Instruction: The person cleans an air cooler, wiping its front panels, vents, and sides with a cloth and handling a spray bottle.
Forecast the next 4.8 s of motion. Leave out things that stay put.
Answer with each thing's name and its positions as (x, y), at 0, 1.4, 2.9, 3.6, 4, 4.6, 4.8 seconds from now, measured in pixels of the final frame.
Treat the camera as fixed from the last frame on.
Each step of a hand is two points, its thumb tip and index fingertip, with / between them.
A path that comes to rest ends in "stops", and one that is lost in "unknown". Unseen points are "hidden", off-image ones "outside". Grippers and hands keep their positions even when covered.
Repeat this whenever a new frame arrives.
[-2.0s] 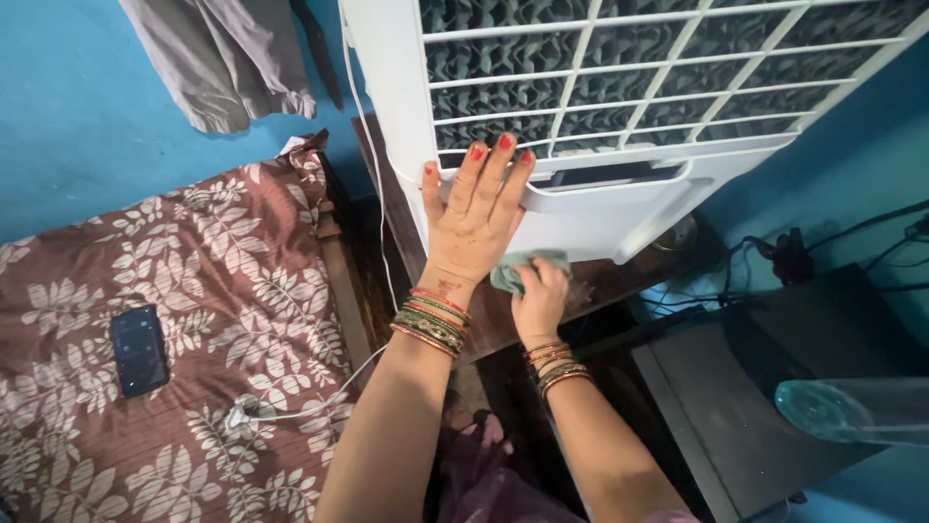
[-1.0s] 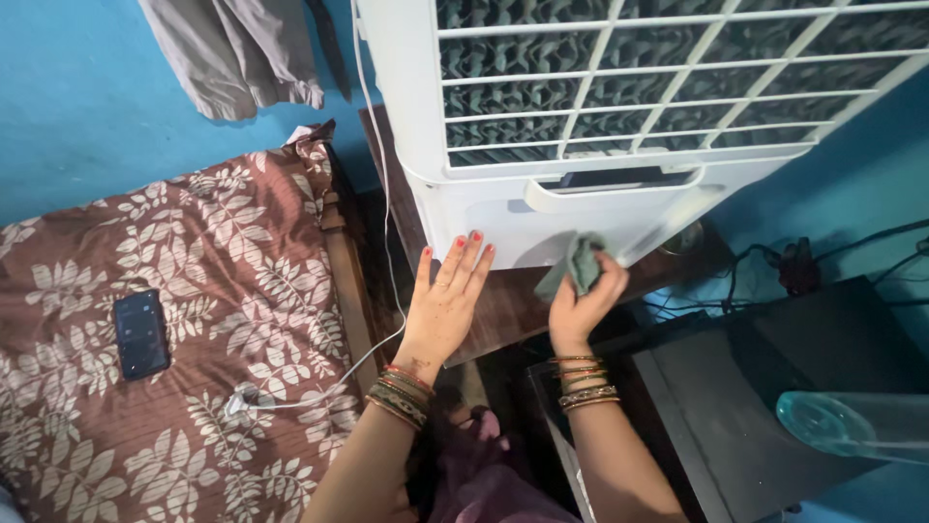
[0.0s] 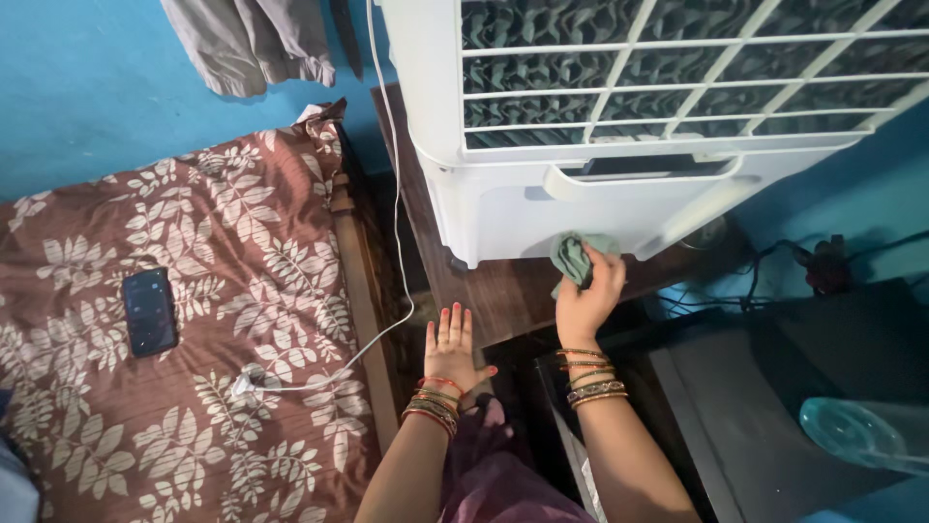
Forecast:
green cleaning cloth: (579, 257) (539, 254) (581, 252) (630, 232) (618, 267) (692, 206) (765, 200)
left hand: (497, 371)/(464, 308) (488, 240)/(428, 193) (576, 222)/(613, 166) (596, 214)/(637, 145) (605, 212)/(652, 144) (607, 216)/(650, 147) (603, 216)/(643, 147)
right hand: (570, 268)/(584, 248) (550, 248)/(561, 237) (598, 233)/(588, 220) (651, 216)/(644, 209) (649, 256)/(646, 256) (724, 192)/(712, 182) (814, 186)/(789, 172)

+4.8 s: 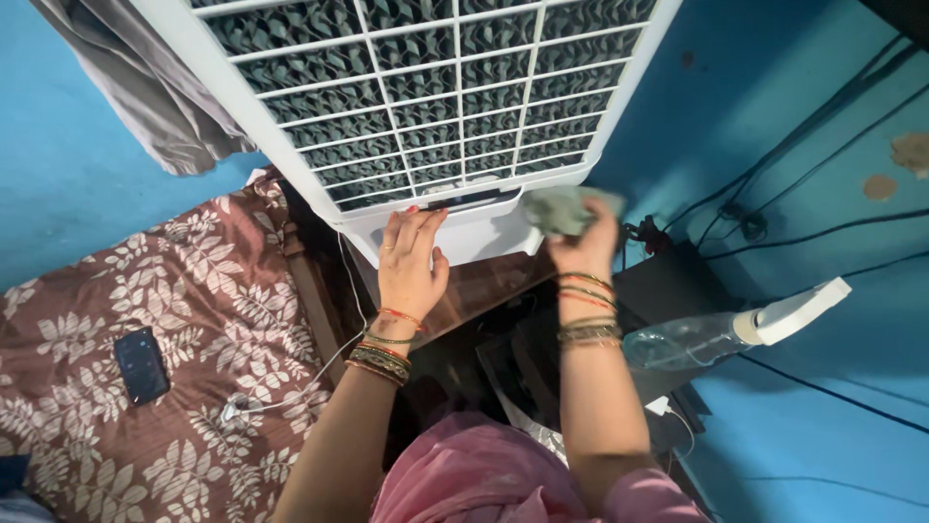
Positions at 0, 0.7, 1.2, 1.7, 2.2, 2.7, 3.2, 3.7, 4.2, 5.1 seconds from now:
green cleaning cloth: (566, 212) (527, 203) (584, 176) (580, 219) (550, 226) (577, 244) (564, 187) (577, 221) (512, 230) (473, 213)
left hand: (435, 251)/(443, 211) (435, 249)/(439, 206) (430, 256)/(438, 205) (433, 261)/(444, 206) (433, 260)/(446, 207) (432, 261)/(443, 207) (431, 260)/(440, 206) (433, 263)/(441, 207) (430, 264)/(439, 208) (414, 303)/(403, 249)
right hand: (589, 200)/(578, 191) (526, 221)/(540, 203) (572, 181)/(592, 170) (588, 219)/(599, 214) (564, 231)/(567, 207) (582, 245)/(575, 222) (557, 201)/(588, 173) (569, 226)/(588, 202) (516, 237)/(521, 217) (466, 238)/(485, 214)

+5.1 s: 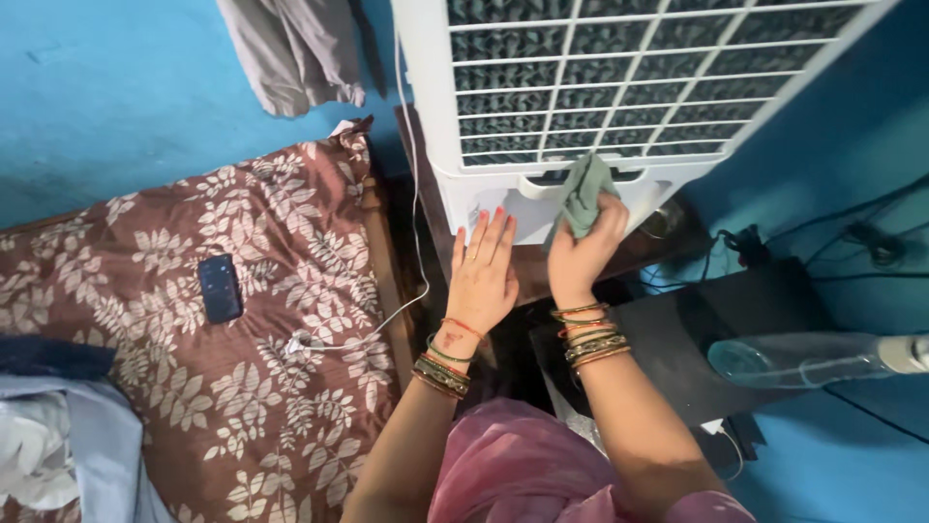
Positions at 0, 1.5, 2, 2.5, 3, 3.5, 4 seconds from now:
green cleaning cloth: (585, 192) (492, 175) (662, 165) (568, 175) (627, 190) (601, 208) (549, 211)
left hand: (507, 273)/(509, 216) (463, 266)/(450, 213) (494, 253)/(490, 195) (516, 249)/(522, 211) (548, 243)/(546, 186) (526, 230)/(558, 188) (542, 228)/(558, 191)
right hand: (572, 216)/(598, 194) (493, 215)/(476, 179) (636, 190)/(643, 171) (565, 213)/(562, 173) (619, 216)/(649, 185) (604, 203)/(639, 187) (501, 217)/(518, 202)

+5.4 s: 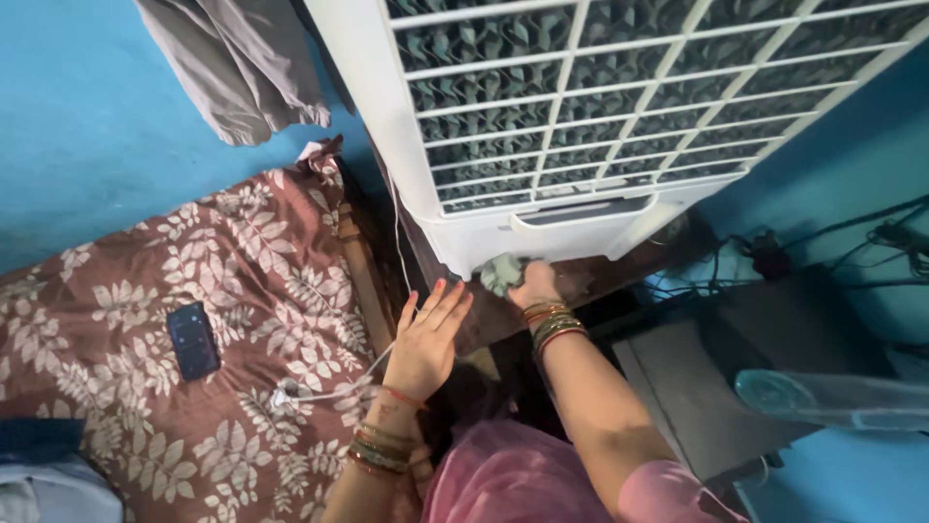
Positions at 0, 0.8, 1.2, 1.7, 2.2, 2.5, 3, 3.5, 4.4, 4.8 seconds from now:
green cleaning cloth: (502, 273) (591, 237) (561, 256) (534, 247) (631, 215) (645, 224) (641, 220) (583, 240) (434, 226) (346, 48)
left hand: (446, 335)/(467, 295) (512, 270)/(544, 229) (512, 279)/(539, 230) (511, 276)/(536, 229) (527, 279)/(542, 231) (527, 280)/(538, 231) (524, 272)/(540, 234) (519, 286)/(529, 243) (370, 262)/(347, 205) (313, 218)/(306, 142)
right hand: (523, 251)/(511, 247) (580, 221)/(590, 206) (550, 255)/(550, 245) (546, 232)/(536, 216) (638, 214)/(635, 195) (651, 235)/(654, 209) (658, 263)/(637, 210) (589, 284)/(573, 247) (422, 284)/(415, 271) (329, 120)/(276, 48)

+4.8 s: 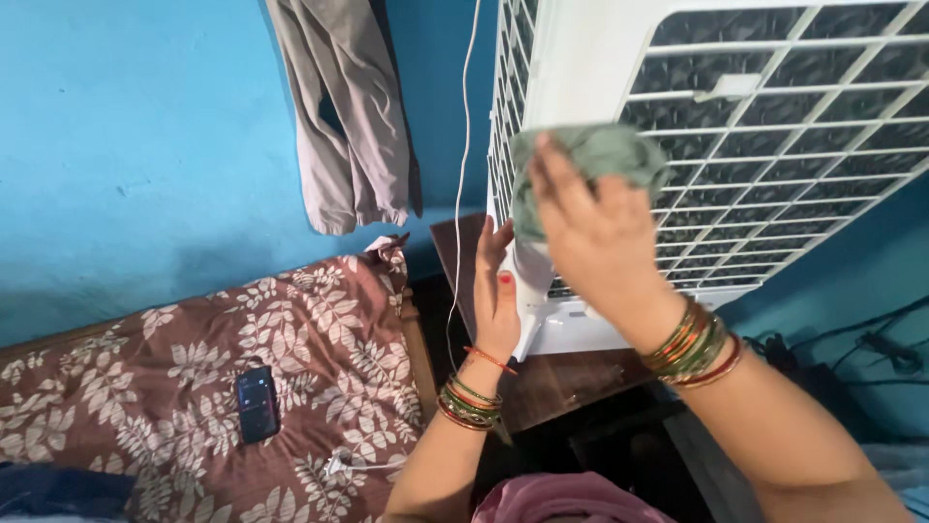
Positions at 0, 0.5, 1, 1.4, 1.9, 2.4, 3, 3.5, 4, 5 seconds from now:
green cleaning cloth: (588, 170) (548, 280) (579, 86) (535, 226) (567, 309) (787, 199) (857, 266) outside (807, 264) (671, 322)
left hand: (506, 273)/(488, 221) (479, 285)/(479, 237) (464, 241)/(478, 190) (462, 249)/(470, 207) (538, 290)/(515, 239) (677, 273)/(667, 248) (683, 245)/(699, 205) (716, 257)/(702, 218) (711, 250)/(698, 214) (628, 318)/(653, 297)
right hand: (561, 209)/(541, 166) (526, 321)/(519, 304) (548, 153)/(531, 99) (525, 277)/(506, 240) (578, 356)/(551, 327) (765, 256)/(756, 214) (843, 283)/(865, 265) outside (754, 269)/(815, 265) (679, 343)/(680, 308)

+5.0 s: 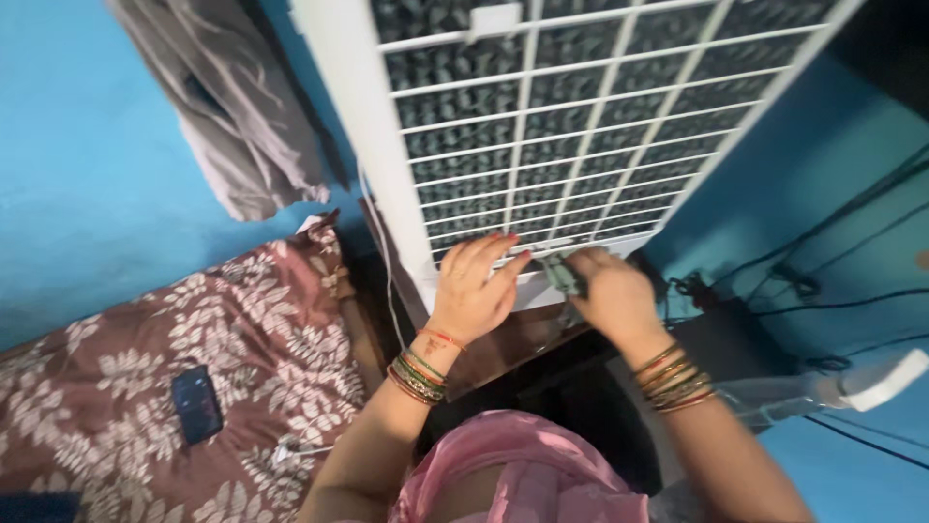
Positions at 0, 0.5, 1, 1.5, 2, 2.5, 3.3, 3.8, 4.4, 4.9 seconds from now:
green cleaning cloth: (563, 276) (565, 282) (547, 305) (524, 295) (463, 263) (466, 262) (613, 252) (604, 259) (512, 281) (570, 252)
white air cooler: (552, 131) (545, 160) (572, 161) (564, 159) (542, 137) (530, 135) (496, 128) (499, 144) (498, 135) (502, 121)
left hand: (509, 278)/(526, 254) (481, 276)/(392, 237) (485, 264)/(378, 229) (458, 241)/(367, 196) (416, 183)/(356, 139) (458, 225)/(424, 205) (477, 244)/(437, 235) (473, 243)/(429, 230) (402, 217)/(389, 187) (426, 237)/(394, 211)
right hand: (573, 296)/(570, 261) (562, 280)/(571, 257) (550, 310)/(560, 288) (531, 303)/(539, 278) (476, 265)/(479, 259) (480, 263)/(473, 241) (619, 252)/(633, 214) (610, 254)/(619, 225) (507, 267)/(524, 247) (569, 242)/(575, 217)

